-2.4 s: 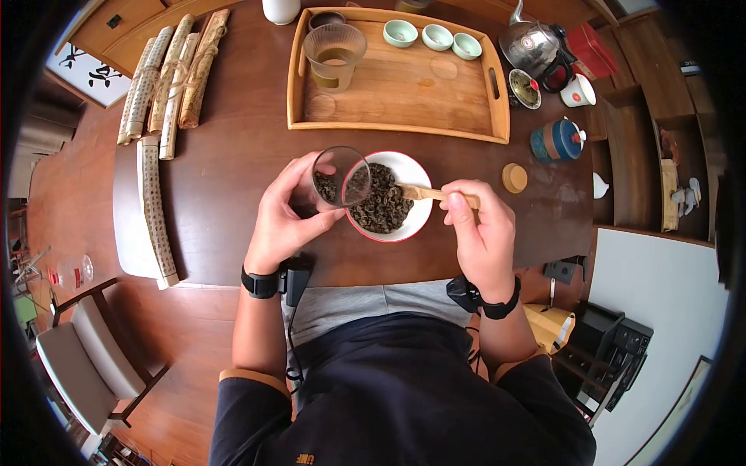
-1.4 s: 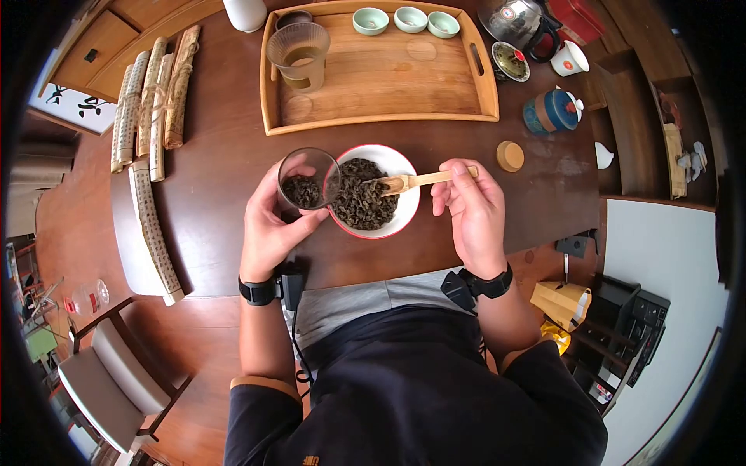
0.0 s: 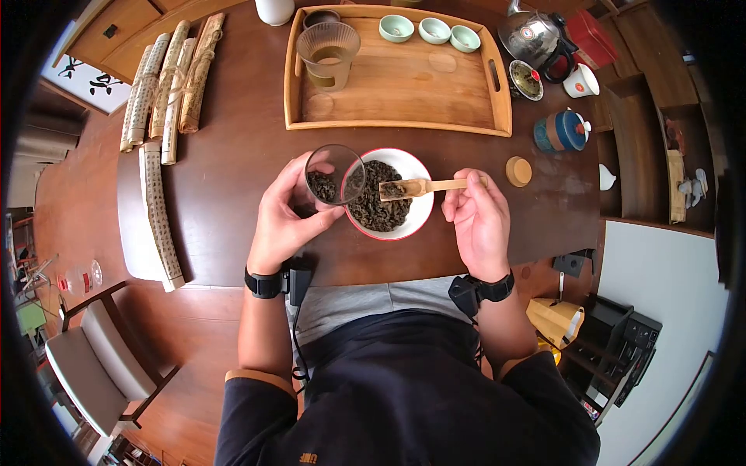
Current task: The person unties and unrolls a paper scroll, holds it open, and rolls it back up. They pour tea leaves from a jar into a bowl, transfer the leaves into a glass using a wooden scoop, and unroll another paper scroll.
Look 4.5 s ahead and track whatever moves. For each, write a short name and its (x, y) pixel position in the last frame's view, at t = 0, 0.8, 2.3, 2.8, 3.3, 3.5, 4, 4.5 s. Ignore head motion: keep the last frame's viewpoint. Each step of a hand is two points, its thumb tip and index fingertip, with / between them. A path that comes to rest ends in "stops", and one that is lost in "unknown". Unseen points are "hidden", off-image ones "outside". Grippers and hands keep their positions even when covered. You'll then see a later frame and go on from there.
wooden tea scoop: (429, 186) (430, 163) (426, 186) (439, 184) (431, 185) stops
right hand: (477, 174)/(460, 176) (516, 155)/(484, 148) (436, 201)/(440, 193) (468, 177)/(456, 177) (468, 175)/(451, 175) (464, 177)/(448, 177) (466, 178)/(449, 177) (480, 178)/(462, 177)

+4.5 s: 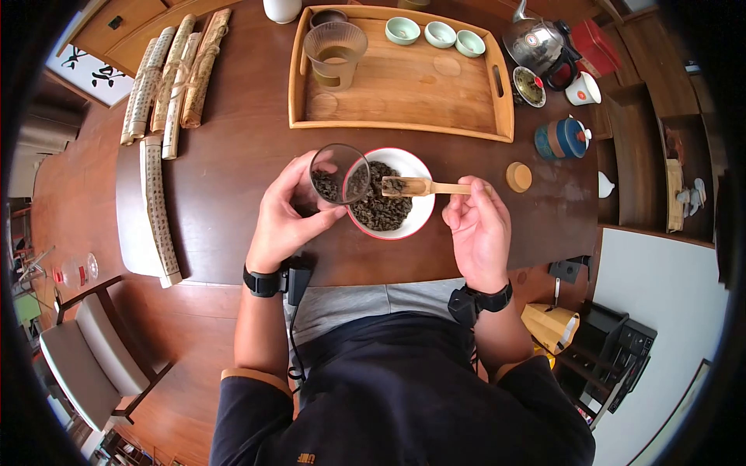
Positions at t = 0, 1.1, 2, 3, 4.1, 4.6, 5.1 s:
tall clear glass: (328, 182) (333, 182) (332, 183) (331, 183) (321, 177) (326, 169) (309, 148)
wooden tea scoop: (432, 188) (476, 175) (442, 192) (440, 188) (445, 175) (391, 149) (448, 176)
left hand: (342, 212)/(329, 158) (339, 212)/(329, 153) (341, 213)/(329, 157) (341, 213)/(329, 157) (334, 201)/(318, 147) (335, 198)/(317, 144) (322, 186)/(292, 125)
right hand: (482, 182)/(464, 181) (511, 203)/(507, 178) (442, 211)/(451, 199) (462, 184)/(454, 184) (497, 177)/(481, 175) (410, 170)/(403, 160) (477, 191)/(469, 181)

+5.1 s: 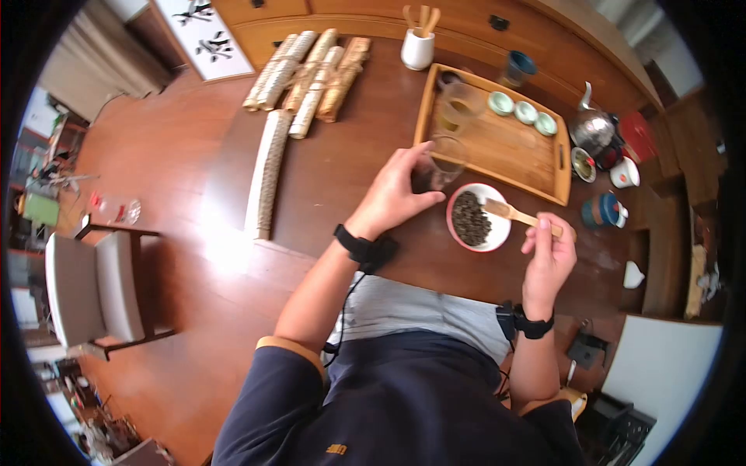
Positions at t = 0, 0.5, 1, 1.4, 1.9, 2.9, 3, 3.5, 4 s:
untied calligraphy paper scroll: (266, 172) (266, 172) (284, 219) (500, 323) (491, 316) (489, 317) (490, 319) stops
left hand: (437, 196)/(429, 145) (273, 180)/(247, 152) (296, 248)/(294, 214) (488, 340)/(498, 317) (474, 320)/(477, 313) (448, 316)/(457, 307) (444, 313)/(454, 306) (443, 306)/(457, 293) (442, 313)/(460, 282)
right hand: (544, 219)/(539, 214) (514, 240)/(521, 227) (524, 355)/(545, 345) (478, 361)/(532, 329) (484, 347)/(516, 325) (520, 334)/(538, 311) (519, 339)/(539, 315) (517, 344)/(543, 310) (520, 344)/(547, 307)

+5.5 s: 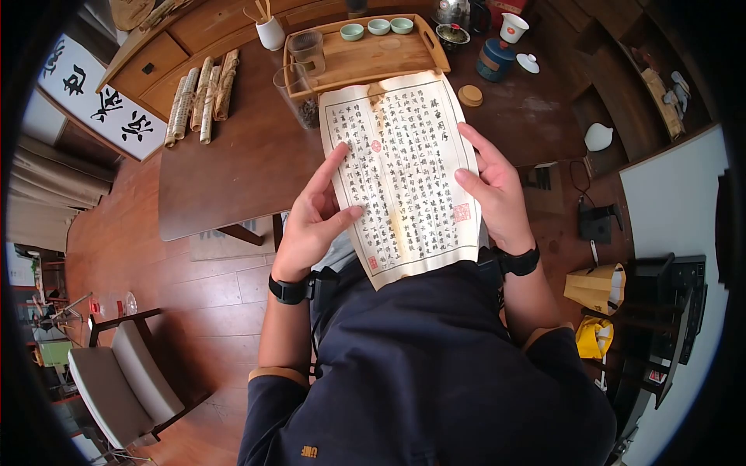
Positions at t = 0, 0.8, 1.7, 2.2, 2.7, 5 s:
right hand: (458, 172)/(458, 129) (465, 170)/(460, 131) (470, 162)/(461, 130) stops

